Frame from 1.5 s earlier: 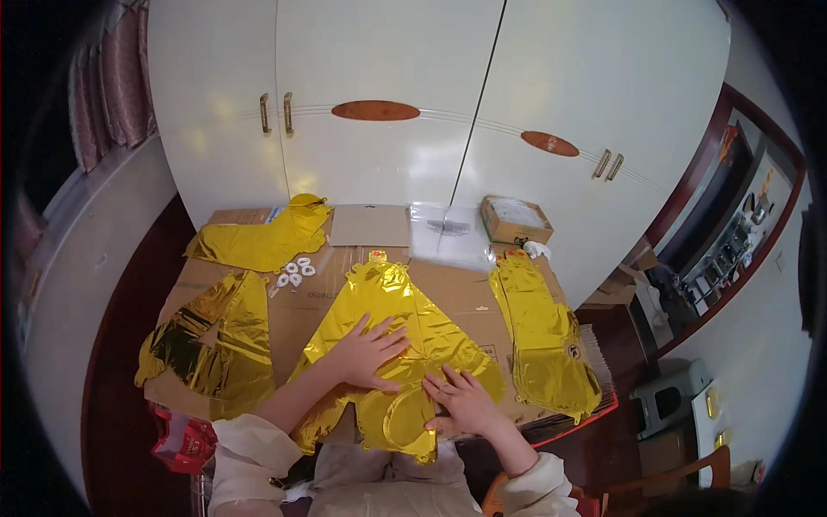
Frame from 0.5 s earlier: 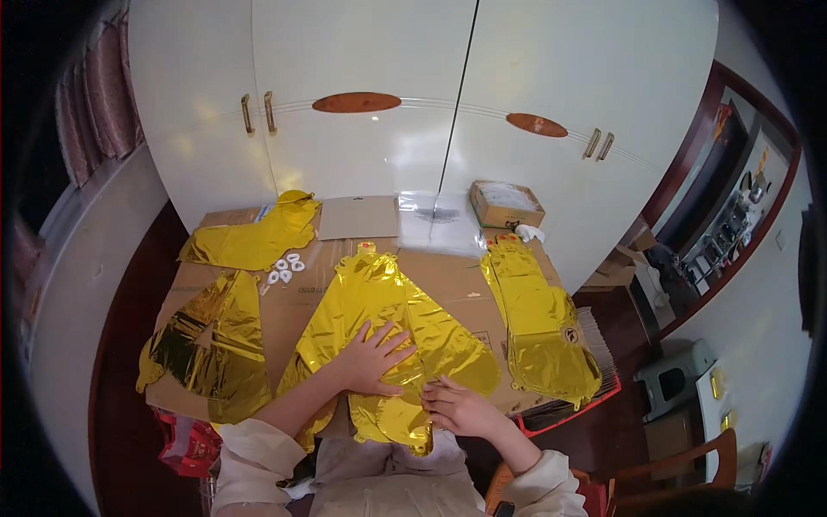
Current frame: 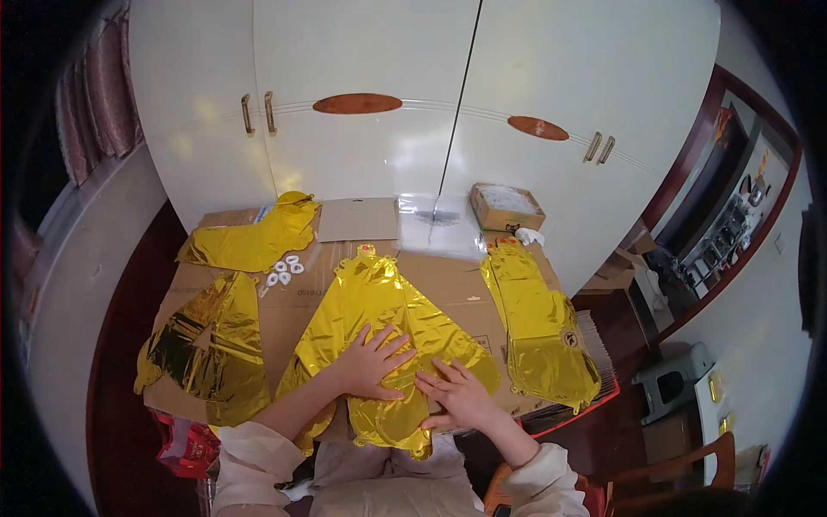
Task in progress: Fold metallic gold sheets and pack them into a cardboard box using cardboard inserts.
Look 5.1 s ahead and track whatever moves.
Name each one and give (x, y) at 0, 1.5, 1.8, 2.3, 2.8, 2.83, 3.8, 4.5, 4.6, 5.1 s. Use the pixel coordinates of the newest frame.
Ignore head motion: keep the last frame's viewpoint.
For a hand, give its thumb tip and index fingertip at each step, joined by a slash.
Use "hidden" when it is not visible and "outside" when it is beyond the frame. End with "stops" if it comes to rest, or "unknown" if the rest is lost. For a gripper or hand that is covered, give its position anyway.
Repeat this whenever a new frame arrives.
right hand: (424, 427)/(420, 381) (481, 388)/(497, 369) (474, 389)/(484, 380) (384, 413)/(385, 410) (423, 382)/(419, 368) (429, 378)/(425, 363) (417, 388)/(417, 368) (418, 389)/(415, 373) stops

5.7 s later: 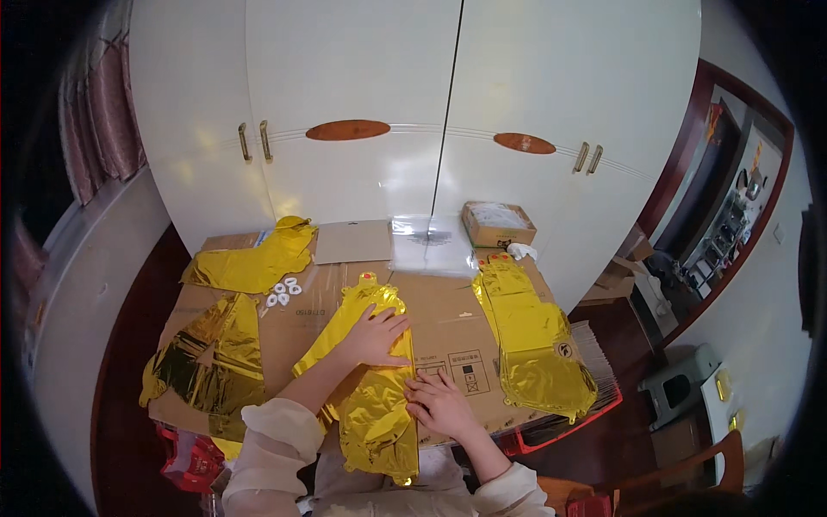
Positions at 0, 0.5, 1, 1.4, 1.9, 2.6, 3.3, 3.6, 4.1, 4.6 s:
right hand: (410, 407)/(410, 396) (411, 403)/(409, 388) (407, 405)/(404, 389) (411, 410)/(405, 395) (412, 356)/(411, 341) (423, 408)/(419, 383) (427, 423)/(422, 414) (427, 421)/(421, 413) (426, 422)/(421, 414) (436, 416)/(433, 407)

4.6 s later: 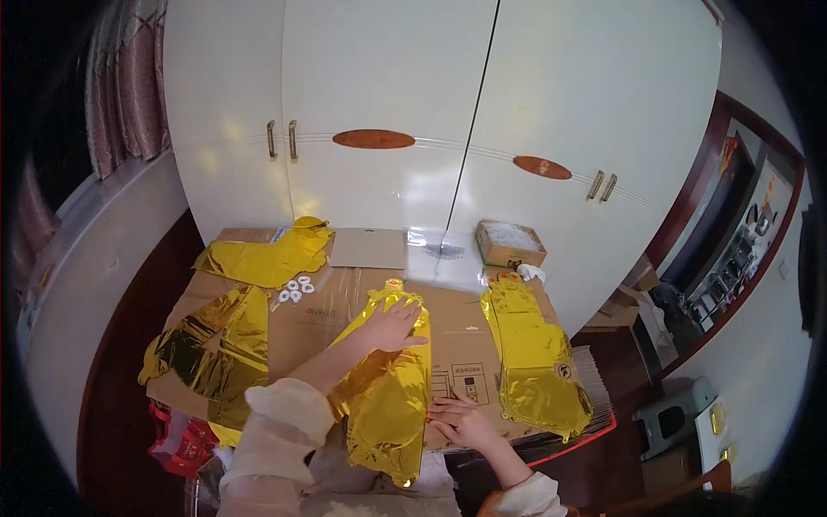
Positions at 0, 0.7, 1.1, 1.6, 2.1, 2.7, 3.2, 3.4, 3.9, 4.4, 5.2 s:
gold foil balloon sheet: (386, 377) (388, 376) (392, 377) (391, 377) (401, 378) stops
left hand: (424, 341)/(415, 309) (322, 401)/(292, 380) (317, 401)/(297, 390) (320, 391)/(309, 374) (409, 417)/(401, 392) (378, 377)/(374, 345) (377, 372)/(375, 331) unknown
right hand: (434, 423)/(432, 415) (377, 407)/(367, 389) (386, 407)/(376, 390) (388, 407)/(375, 388) (398, 372)/(401, 364) (408, 386)/(405, 377) (409, 389)/(407, 383) (410, 389)/(408, 384) (410, 390)/(407, 384) (407, 392)/(403, 380) (387, 420)/(374, 401)

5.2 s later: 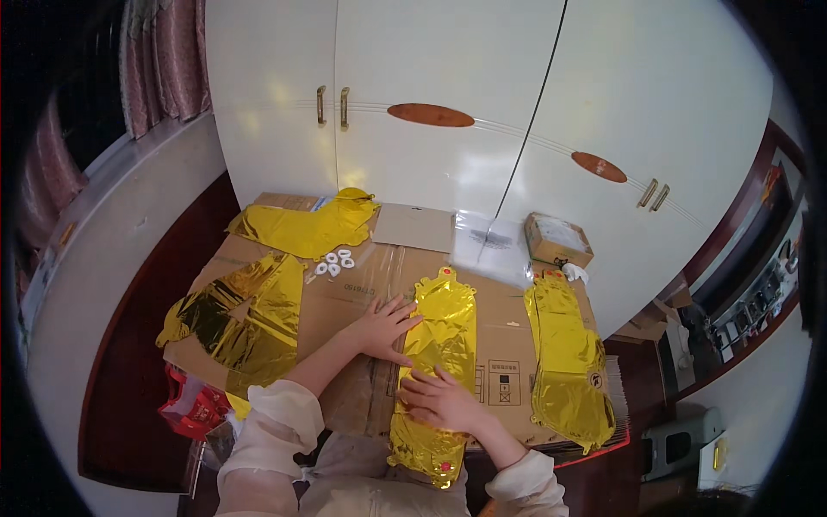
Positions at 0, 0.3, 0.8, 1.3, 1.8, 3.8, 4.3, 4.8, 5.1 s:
right hand: (415, 410)/(404, 389) (427, 394)/(422, 369) (424, 400)/(412, 382) (424, 401)/(413, 380) (421, 396)/(411, 375) (408, 427)/(387, 414) (408, 432)/(391, 415) (415, 414)/(401, 392) (462, 321)/(465, 305)

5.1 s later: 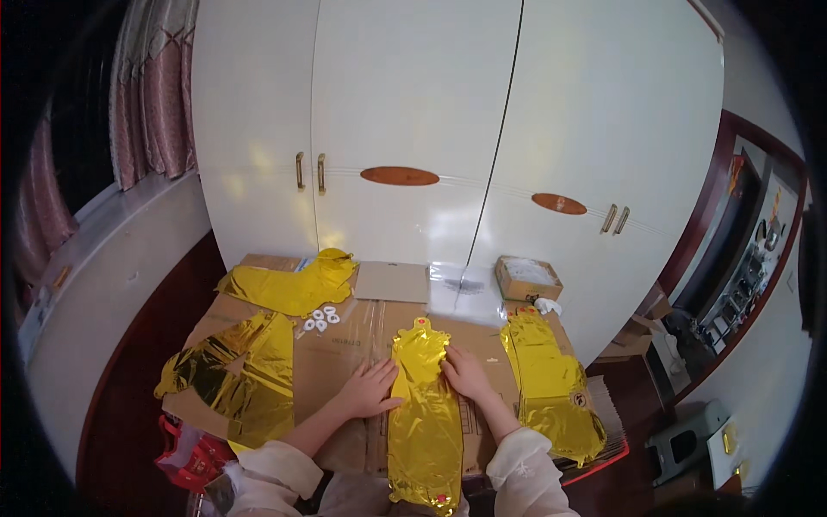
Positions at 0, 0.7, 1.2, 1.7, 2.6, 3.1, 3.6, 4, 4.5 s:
grey cardboard insert with printed front: (392, 282) (392, 282) (392, 282) (392, 282) (394, 277) (392, 278) (342, 331) (401, 376) (426, 385)
left hand: (401, 401)/(395, 368) (399, 401)/(394, 369) (400, 404)/(392, 367) (377, 330)/(376, 317) (387, 296)/(385, 296) (378, 291)/(379, 289) (308, 344)/(303, 346) (385, 414)/(383, 409) (400, 402)/(407, 376)
right hand: (444, 364)/(446, 348) (446, 359)/(446, 346) (458, 411)/(451, 388) (471, 409)/(469, 391) (469, 411)/(472, 390) (470, 409)/(471, 389) (477, 400)/(477, 385) (451, 370)/(443, 364) (463, 392)/(463, 379)

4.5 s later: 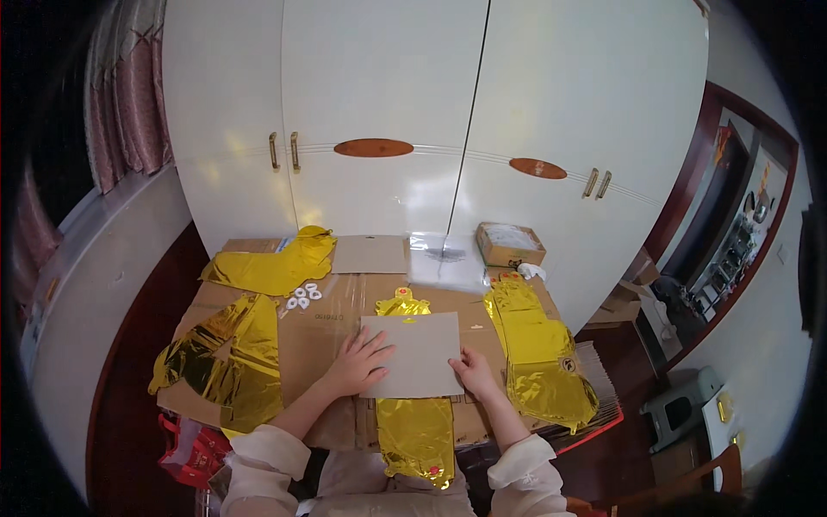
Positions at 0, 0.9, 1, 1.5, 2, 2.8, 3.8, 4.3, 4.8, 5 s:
gold foil balloon sheet: (415, 406) (415, 406) (415, 406) (415, 406) (415, 406) (410, 354) (409, 354) (410, 355) (405, 380) (406, 388)
grey cardboard insert with printed front: (410, 354) (407, 360) (407, 360) (407, 360) (407, 360) (406, 363) (405, 364) (406, 363) (403, 393) (402, 402)
left hand: (386, 373)/(391, 346) (390, 375)/(401, 360) (389, 375)/(401, 361) (395, 392)/(403, 366) (395, 392)/(403, 366) (381, 378)/(388, 362) (436, 442)/(433, 402) (431, 440)/(433, 398) (440, 473)/(441, 430) (442, 479)/(445, 438)
right hand: (449, 360)/(449, 346) (445, 366)/(449, 350) (446, 367)/(449, 351) (428, 379)/(440, 352) (430, 411)/(430, 369) (436, 362)/(441, 359) (425, 356)/(432, 345) (419, 345)/(428, 330) (417, 367)/(425, 335) (423, 375)/(429, 340)

